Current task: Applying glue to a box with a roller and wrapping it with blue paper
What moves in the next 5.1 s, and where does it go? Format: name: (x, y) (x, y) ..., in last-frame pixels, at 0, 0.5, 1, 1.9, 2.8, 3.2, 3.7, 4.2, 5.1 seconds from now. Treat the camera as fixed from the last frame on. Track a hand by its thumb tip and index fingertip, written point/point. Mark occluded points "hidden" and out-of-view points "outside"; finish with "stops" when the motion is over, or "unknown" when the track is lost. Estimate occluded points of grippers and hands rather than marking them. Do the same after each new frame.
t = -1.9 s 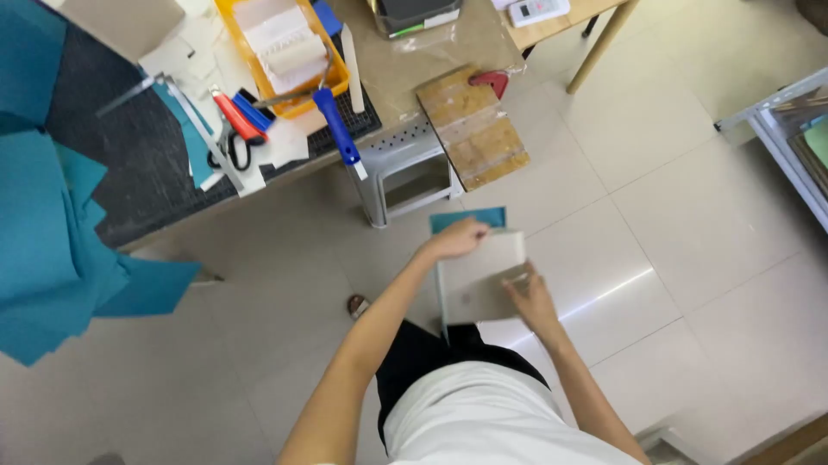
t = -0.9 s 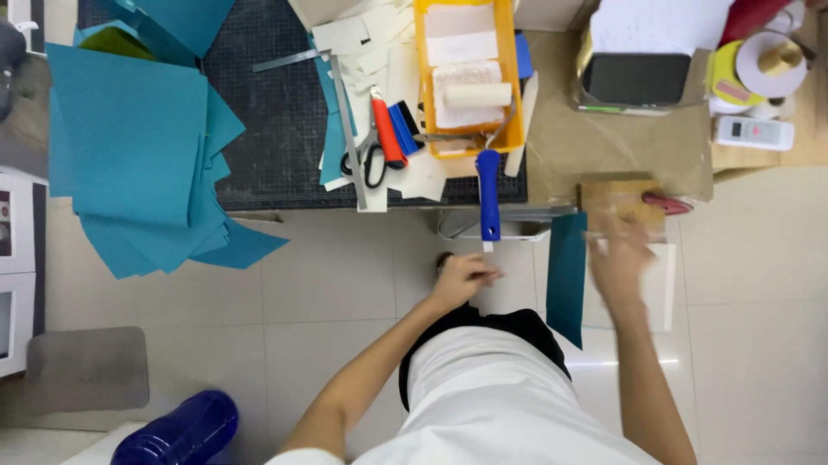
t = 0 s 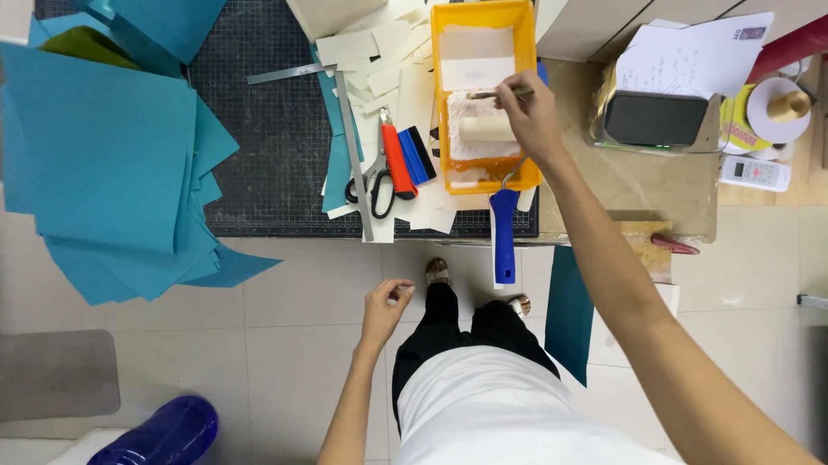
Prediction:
cardboard box with teal paper: (608, 323) (608, 323) (608, 323) (634, 317) stops
wooden glue brush: (501, 94) (491, 96) (500, 79) (684, 308) (686, 315) (684, 327) (649, 352) (653, 361) (642, 370)
left hand: (412, 288)/(413, 287) (393, 306)/(397, 299) (402, 323)/(404, 315) (616, 352)/(589, 317) (600, 346)/(588, 323) (601, 353)/(588, 333) (598, 349)/(595, 330) (593, 368)/(597, 334) (591, 362)/(594, 330)
right hand: (499, 85)/(501, 91) (484, 92)/(488, 98) (494, 69)/(499, 76) (686, 300)/(678, 299) (693, 307)/(669, 303) (677, 320)/(662, 318) (628, 348)/(630, 351) (625, 361)/(628, 366) (625, 378)/(621, 377)

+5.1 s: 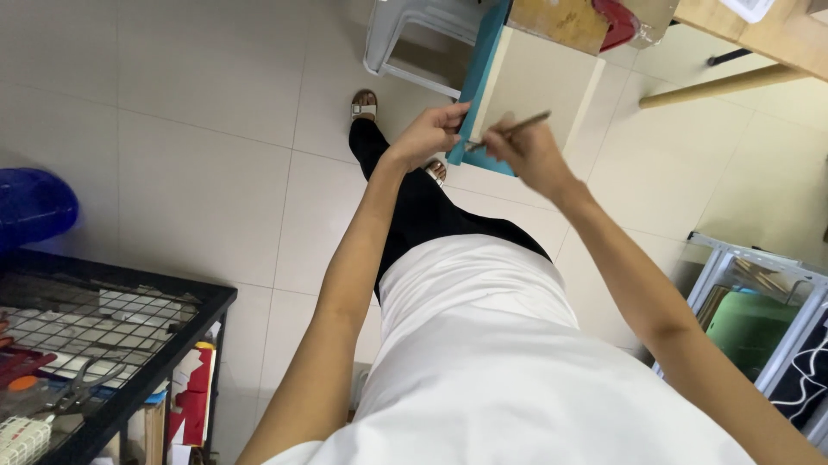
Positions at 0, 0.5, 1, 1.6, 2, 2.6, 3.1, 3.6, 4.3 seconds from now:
cardboard box with teal paper: (530, 96) (525, 93) (528, 95) (525, 96) (525, 97) (529, 95) (527, 94) (527, 94) (519, 83)
wooden glue brush: (510, 130) outside outside outside (546, 5) (500, 140) (513, 129) outside outside
left hand: (465, 142)/(480, 102) (456, 137)/(476, 99) (456, 138)/(480, 99) (455, 140)/(474, 100) (455, 140)/(480, 99) (460, 137)/(475, 99) (464, 136)/(480, 97) (455, 136)/(480, 96) (424, 96)/(426, 75)
right hand: (487, 135)/(484, 139) outside/(535, 11) (519, 5)/(524, 25) outside/(531, 5) (519, 4)/(519, 38) (475, 140)/(476, 136) (484, 138)/(479, 133) (524, 6)/(525, 11) outside

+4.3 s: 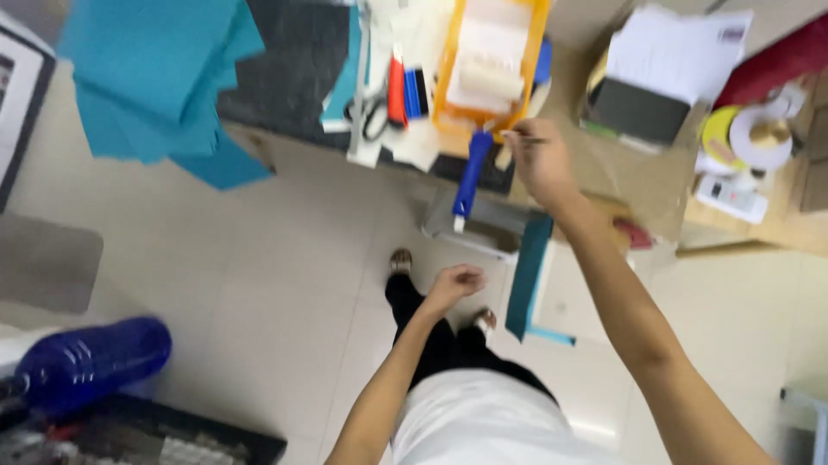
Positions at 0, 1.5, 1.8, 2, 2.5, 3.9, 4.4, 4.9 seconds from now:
wooden glue brush: (520, 137) (430, 105) stops
green cloth: hidden outside outside outside outside (210, 147) (232, 165) (239, 163)
left hand: (485, 287)/(485, 270) outside outside outside outside (282, 150)/(247, 154) (277, 178)/(269, 131) (250, 140)/(247, 145)
right hand: (509, 131)/(515, 130) (469, 180)/(465, 166) unknown

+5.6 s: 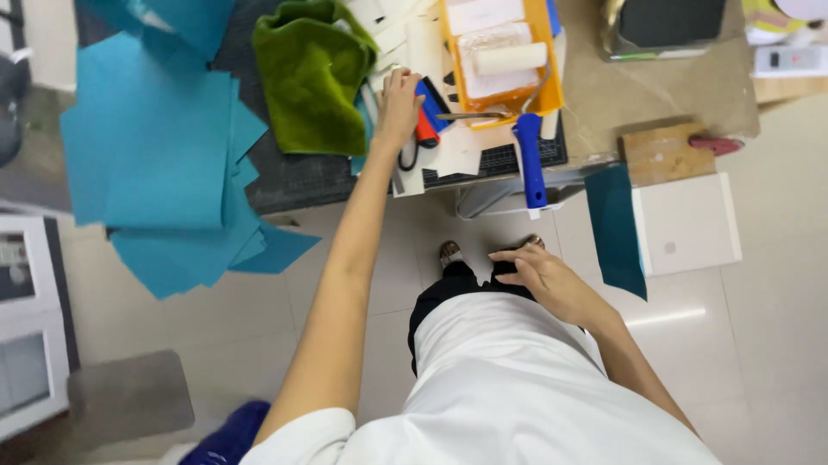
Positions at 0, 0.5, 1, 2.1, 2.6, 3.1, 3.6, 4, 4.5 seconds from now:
blue squeegee with black edge: (433, 103) (420, 77) (659, 237) (712, 185) (667, 171) (625, 158) (629, 209) (626, 212) (669, 169)
left hand: (418, 102)/(416, 80) (412, 65)/(408, 50) (653, 224)/(652, 213) (648, 250)/(628, 232) (642, 232)/(596, 228) (650, 231)/(644, 234) (643, 231)/(637, 237) (641, 234)/(634, 237) (626, 186)/(621, 182)
right hand: (518, 257)/(489, 269) (583, 270)/(573, 258) (657, 248)/(658, 220) (718, 185)/(730, 157) (620, 220)/(609, 210) (631, 164)/(616, 150) (642, 206)/(629, 191) (642, 213)/(628, 196) (666, 173)/(671, 145)

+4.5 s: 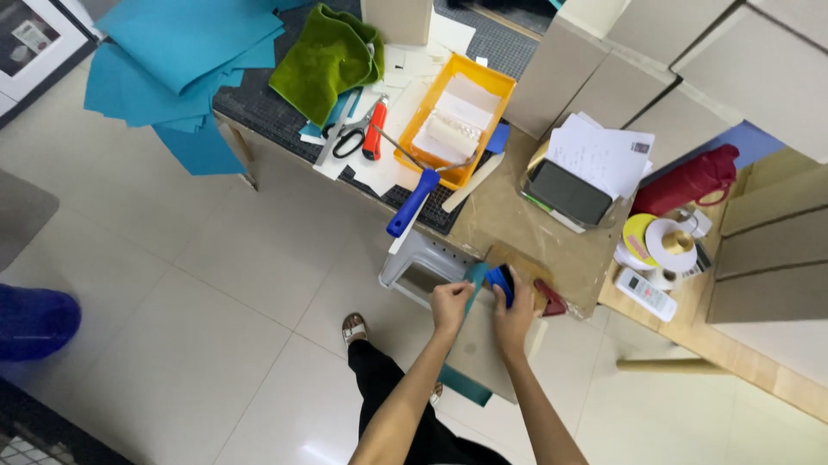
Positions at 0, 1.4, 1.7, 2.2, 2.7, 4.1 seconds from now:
blue squeegee with black edge: (501, 284) (506, 285) (504, 285) (507, 289) (497, 279) (471, 287)
left hand: (472, 286)/(471, 281) (483, 273)/(474, 271) (481, 266)/(475, 265) (487, 254)/(477, 263) (443, 347)/(438, 335) (457, 372)/(440, 341)
right hand: (496, 285)/(511, 265) (504, 286)/(515, 270) (503, 286)/(513, 271) (501, 284)/(516, 273) (466, 288)/(509, 267) (467, 291)/(467, 271)

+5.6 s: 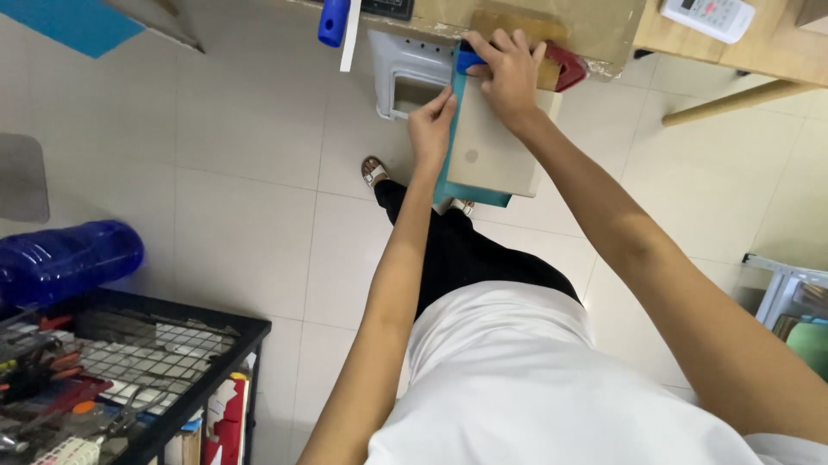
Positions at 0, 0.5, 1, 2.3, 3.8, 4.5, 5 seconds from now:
blue squeegee with black edge: (471, 58) (503, 72) (469, 61) (443, 130) (504, 64) (517, 43) (530, 46)
left hand: (455, 102)/(450, 91) (466, 75)/(451, 95) (421, 90)/(454, 84) (416, 79)/(458, 74) (469, 65)/(461, 82) (457, 117)/(455, 102) (543, 163)/(545, 162)
right hand: (479, 63)/(468, 37) (504, 74)/(494, 47) (474, 67)/(467, 43) (459, 132)/(438, 124) (502, 65)/(497, 33) (511, 52)/(524, 13) (572, 140)/(553, 142)

